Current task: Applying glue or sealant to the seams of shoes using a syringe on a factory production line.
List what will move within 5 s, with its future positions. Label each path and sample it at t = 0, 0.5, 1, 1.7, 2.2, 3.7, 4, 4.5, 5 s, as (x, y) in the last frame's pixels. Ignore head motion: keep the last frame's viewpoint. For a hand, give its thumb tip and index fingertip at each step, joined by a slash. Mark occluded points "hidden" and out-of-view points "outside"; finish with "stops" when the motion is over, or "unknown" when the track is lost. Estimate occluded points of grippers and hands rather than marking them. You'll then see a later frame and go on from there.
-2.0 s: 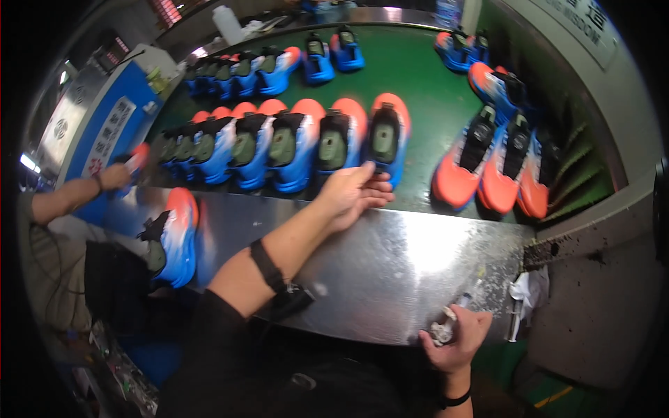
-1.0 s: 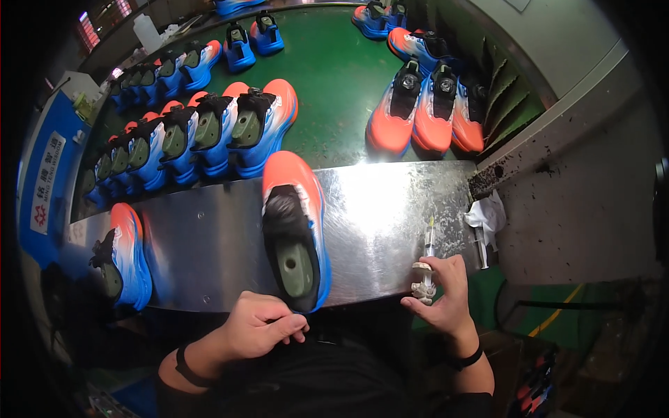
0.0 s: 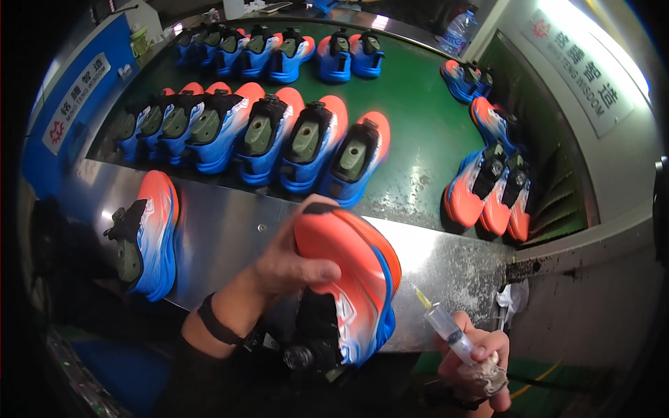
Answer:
glue syringe with cloth-wrapped plunger: (447, 328) (409, 310) (420, 314) (409, 330) (400, 354) (414, 387) (440, 390) (432, 384) (414, 376)
orange and blue sneaker: (345, 284) (339, 290) (334, 295) (334, 273) (313, 281) (339, 300) (369, 301) (385, 300) (396, 286)
right hand: (501, 409)/(473, 355) (515, 387)/(451, 336) (518, 380)/(458, 334) (470, 398)/(430, 351) (446, 411)/(416, 373) outside/(422, 414) outside outside/(424, 409) (395, 401)/(400, 390)

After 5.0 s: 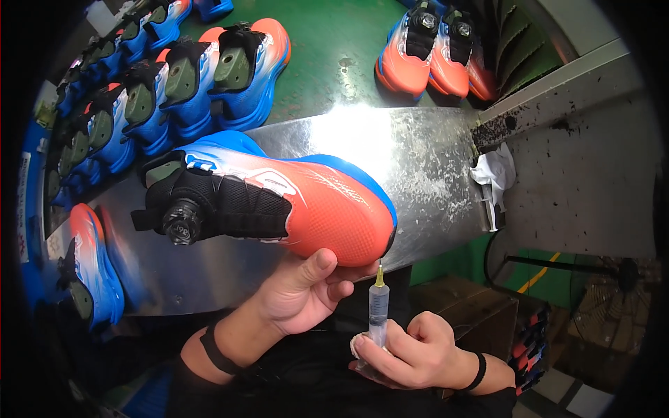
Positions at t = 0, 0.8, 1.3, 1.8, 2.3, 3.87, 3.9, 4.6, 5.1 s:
glue syringe with cloth-wrapped plunger: (378, 313) (433, 234) (455, 229) (453, 229) (445, 231) (361, 235) (355, 234) (255, 220) (312, 222)
orange and blue sneaker: (274, 201) (282, 158) (373, 43) stops
orange and blue sneaker: (251, 73) (251, 73) (251, 73) (251, 73) (251, 73) (257, 214) (257, 219) (266, 232) (261, 226)
left hand: (323, 253)/(354, 230) (241, 259)/(239, 205) (347, 59)/(348, 66) (208, 106)/(238, 126) (206, 80)/(216, 104) (182, 213)/(199, 132) (189, 224)/(199, 139) (224, 272)/(201, 162) (204, 249)/(196, 148)
right hand: (367, 352)/(361, 340) (422, 298)/(426, 260) (454, 260)/(457, 247) (458, 260)/(463, 254) (456, 265)/(453, 256) (533, 396)/(424, 264) (540, 398)/(421, 269) (551, 388)/(291, 257) (529, 359)/(371, 256)

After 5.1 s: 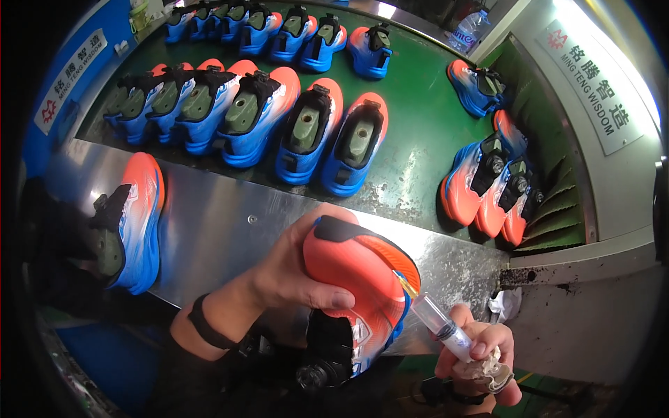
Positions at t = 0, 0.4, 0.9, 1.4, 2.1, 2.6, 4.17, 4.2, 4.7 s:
glue syringe with cloth-wrapped plunger: (441, 326) (430, 329) (408, 355) (399, 358) (377, 337) (401, 392) (409, 384) (408, 383) (420, 389)
orange and blue sneaker: (355, 298) (346, 281) (327, 269) (294, 277) (313, 294) (329, 304) (379, 290) (378, 290) (373, 292)
left hand: (345, 313)/(353, 226) (341, 276)/(350, 207) (303, 213)/(328, 196) (236, 218)/(249, 202) (263, 357)/(271, 317) (320, 380)/(344, 342) (407, 337)/(419, 326) (407, 337)/(419, 326) (393, 345)/(406, 332)
right hand: (519, 399)/(475, 351) (489, 406)/(455, 353) outside/(426, 377) outside/(411, 378) (376, 409)/(382, 359) outside (383, 412)/(395, 400) (382, 412)/(394, 399) (386, 415)/(404, 403)

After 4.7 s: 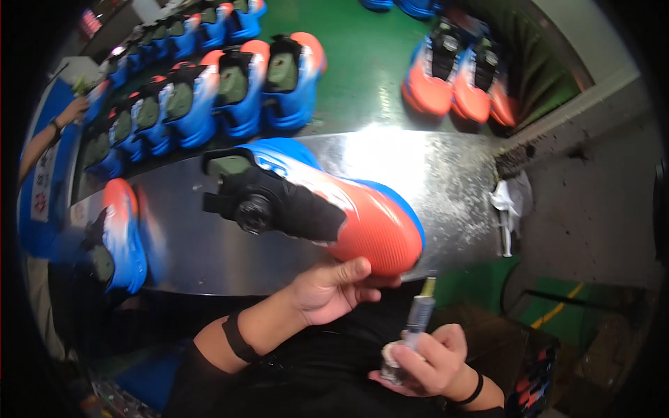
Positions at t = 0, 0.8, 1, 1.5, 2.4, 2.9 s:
glue syringe with cloth-wrapped plunger: (417, 322) (442, 215) (444, 215) (454, 217) (466, 255) (417, 252)
orange and blue sneaker: (319, 209) (381, 72) (397, 68) stops
orange and blue sneaker: (293, 80) (293, 80) (293, 80) (293, 80) (302, 201) (267, 211)
left hand: (356, 266)/(380, 250) (365, 99)/(364, 98) (373, 95)/(370, 94) (276, 94)/(291, 113) (258, 142)/(265, 140) (205, 182)/(229, 125)
right hand: (384, 360)/(394, 342) (410, 261)/(437, 226) (411, 261)/(437, 226) (413, 255)/(444, 225) (443, 285)/(468, 247) (427, 361)/(442, 269)

